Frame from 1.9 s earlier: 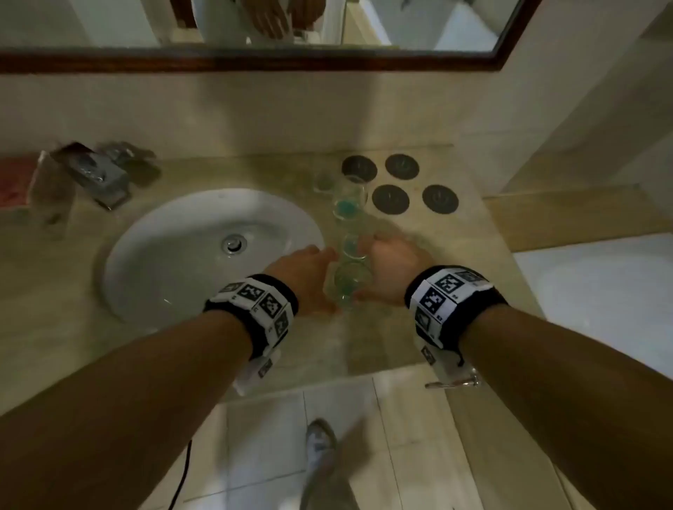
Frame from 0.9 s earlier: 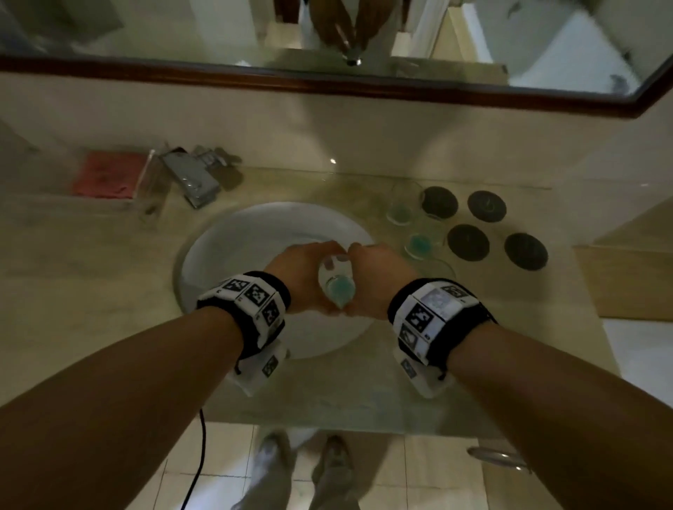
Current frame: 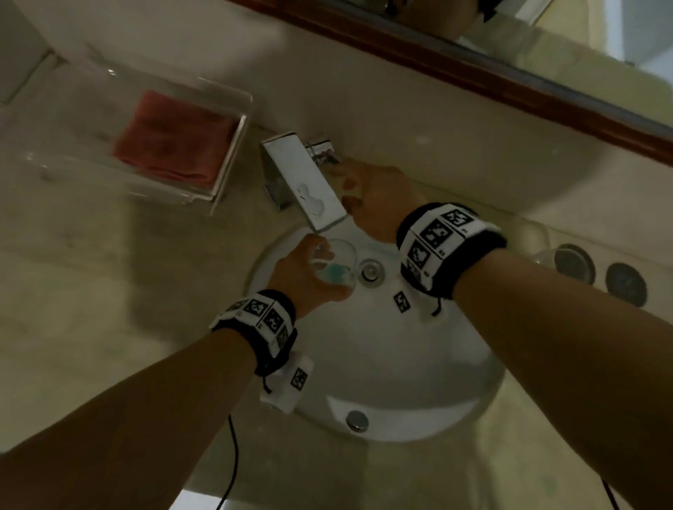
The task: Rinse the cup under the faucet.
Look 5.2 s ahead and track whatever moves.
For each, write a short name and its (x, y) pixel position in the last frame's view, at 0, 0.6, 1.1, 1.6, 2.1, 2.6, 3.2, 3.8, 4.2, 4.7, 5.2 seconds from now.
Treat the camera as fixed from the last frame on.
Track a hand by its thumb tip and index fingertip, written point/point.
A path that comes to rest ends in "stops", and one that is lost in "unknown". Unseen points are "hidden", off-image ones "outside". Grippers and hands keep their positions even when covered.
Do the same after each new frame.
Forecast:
clear drinking glass: (334, 264) (329, 251) (329, 251) (328, 275) (338, 301) (336, 286) (320, 255) (335, 298) (338, 306) (331, 275) (324, 253)
left hand: (356, 290)/(332, 252) (349, 277)/(324, 235) (353, 274)/(317, 231) (348, 276)/(317, 254) (345, 269)/(330, 295) (351, 270)/(321, 267) (345, 273)/(311, 243) (345, 277)/(327, 296) (341, 276)/(325, 306) (352, 279)/(319, 265) (351, 275)/(318, 239)

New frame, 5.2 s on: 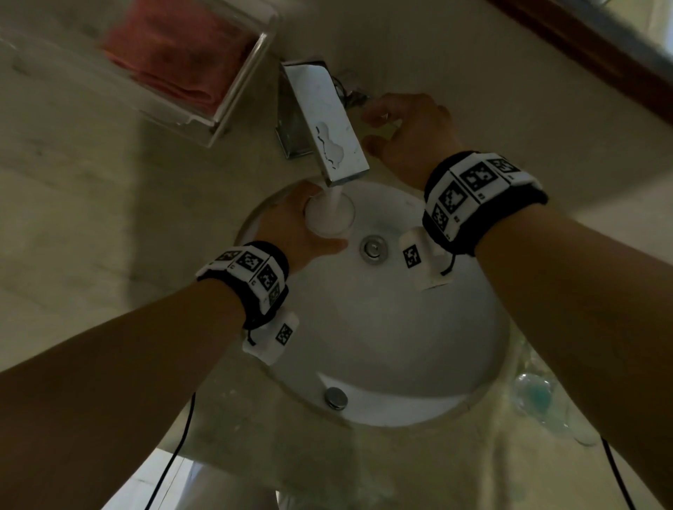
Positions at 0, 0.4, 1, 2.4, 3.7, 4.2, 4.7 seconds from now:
clear drinking glass: (330, 215) (326, 213) (331, 243) (335, 209) (338, 240) (337, 214) (336, 243)
left hand: (356, 244)/(325, 198) (349, 240)/(320, 200) (333, 209)/(325, 234) (346, 245)/(326, 192) (364, 230)/(334, 213) (353, 239)/(328, 193) (353, 214)/(339, 218)
right hand: (369, 136)/(365, 117) (367, 137)/(364, 117) (366, 136)/(364, 119) (364, 138)/(363, 117) (374, 153)/(393, 119) (374, 166)/(392, 138) (383, 176)/(390, 159)

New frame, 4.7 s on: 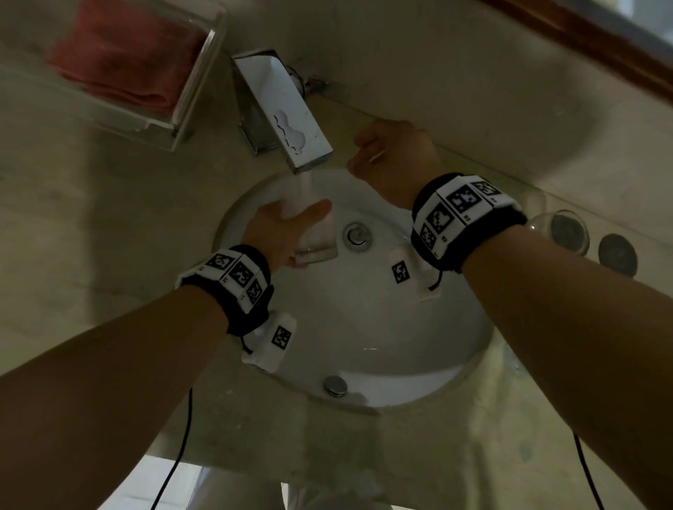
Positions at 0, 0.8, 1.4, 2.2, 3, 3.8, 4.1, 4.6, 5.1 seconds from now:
clear drinking glass: (312, 229) (416, 288) (564, 423) (582, 435) (597, 452) hidden hidden hidden hidden
clear drinking glass: (514, 361) (514, 361) (661, 422) (630, 402) outside (321, 215) (312, 197) (309, 195) (327, 241)
left hand: (327, 200)/(315, 207) (445, 259)/(403, 266) (545, 456)/(544, 379) (562, 455)/(543, 374) (568, 330)/(555, 232) (350, 242)/(317, 198) (337, 222)/(306, 181) (341, 217)/(311, 185) (332, 201)/(326, 236)
right hand: (351, 158)/(356, 141) (456, 239)/(460, 230) (576, 365)/(594, 340) (552, 392)/(571, 333) (553, 327)/(595, 240) (337, 245)/(361, 194) (331, 226)/(340, 188) (325, 230)/(331, 190) (321, 218)/(354, 244)

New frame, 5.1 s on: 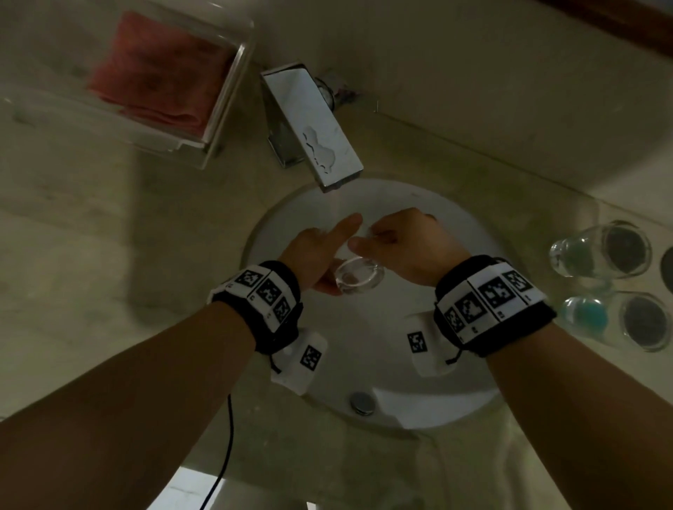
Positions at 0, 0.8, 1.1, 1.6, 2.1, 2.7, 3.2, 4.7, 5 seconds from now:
clear drinking glass: (357, 263) (333, 214) (332, 216) (338, 238) (341, 271) (341, 226) (337, 212) (341, 260) (330, 218)
left hand: (361, 216)/(354, 250) (352, 239)/(334, 196) (344, 240)/(330, 193) (345, 218)/(333, 224) (339, 216)/(326, 272) (351, 240)/(338, 218) (352, 245)/(330, 184) (342, 207)/(342, 238) (348, 197)/(340, 206)
right hand: (350, 235)/(384, 261) (333, 258)/(347, 199) (338, 250)/(347, 197) (337, 241)/(354, 229) (340, 233)/(367, 274) (339, 263)/(357, 210) (339, 249)/(356, 194) (343, 223)/(363, 259) (336, 226)/(353, 214)

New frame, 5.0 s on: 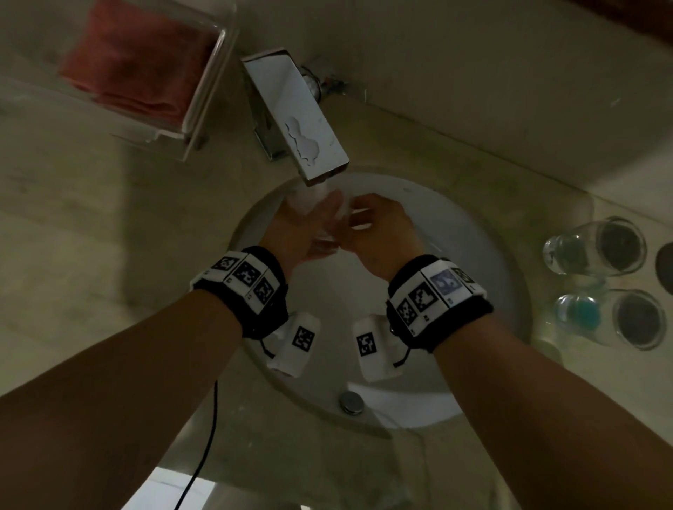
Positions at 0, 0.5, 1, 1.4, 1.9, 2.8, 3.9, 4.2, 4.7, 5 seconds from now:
clear drinking glass: (319, 213) (321, 215) (338, 210) (347, 214) (361, 277) (614, 312) (665, 421) (649, 415) (619, 384) (619, 384)
clear drinking glass: (608, 317) (608, 317) (608, 317) (608, 317) (608, 317) (608, 317) (575, 300) (559, 295) (441, 245) (368, 217)
left hand: (336, 192)/(329, 200) (304, 184)/(328, 214) (332, 189)/(336, 187) (322, 197)/(343, 215) (342, 225)/(347, 244) (458, 243)/(461, 253) (596, 341)/(606, 328) (581, 333)/(582, 324) (445, 283)/(445, 272) (364, 250)/(363, 240)
right hand: (324, 221)/(343, 209) (315, 220)/(331, 235) (304, 229)/(350, 188) (310, 246)/(357, 198) (356, 242)/(365, 266) (542, 321)/(587, 255) (594, 426)/(619, 360) (584, 424)/(606, 356) (597, 418)/(573, 321) (431, 301)/(425, 229)

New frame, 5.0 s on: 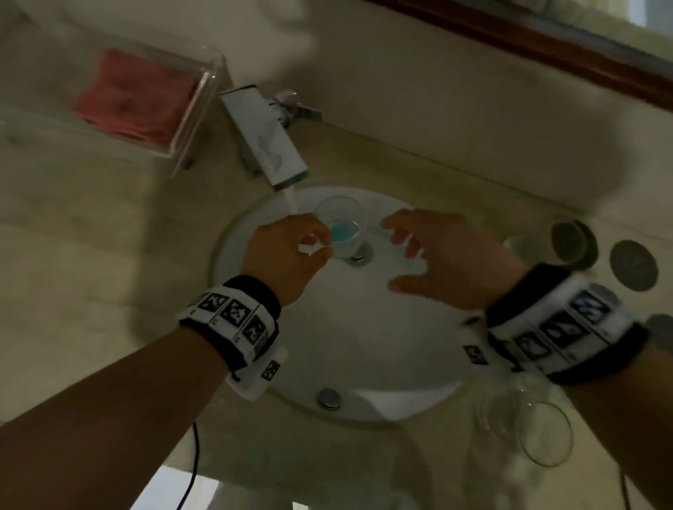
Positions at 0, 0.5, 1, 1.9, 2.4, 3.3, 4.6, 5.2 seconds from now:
clear drinking glass: (340, 225) (309, 221) (308, 220) (316, 282) (310, 229) (305, 221) (308, 241) (311, 216)
left hand: (330, 249)/(329, 240) (293, 241)/(288, 234) (291, 235)/(279, 196) (296, 237)/(284, 284) (289, 240)/(286, 213) (283, 239)/(276, 206) (288, 231)/(282, 222) (295, 233)/(281, 211)
right hand: (386, 288)/(380, 227) (287, 256)/(305, 199) (283, 246)/(304, 199) (297, 243)/(313, 277) (286, 255)/(309, 208) (282, 248)/(307, 196) (278, 246)/(313, 220) (283, 238)/(312, 193)

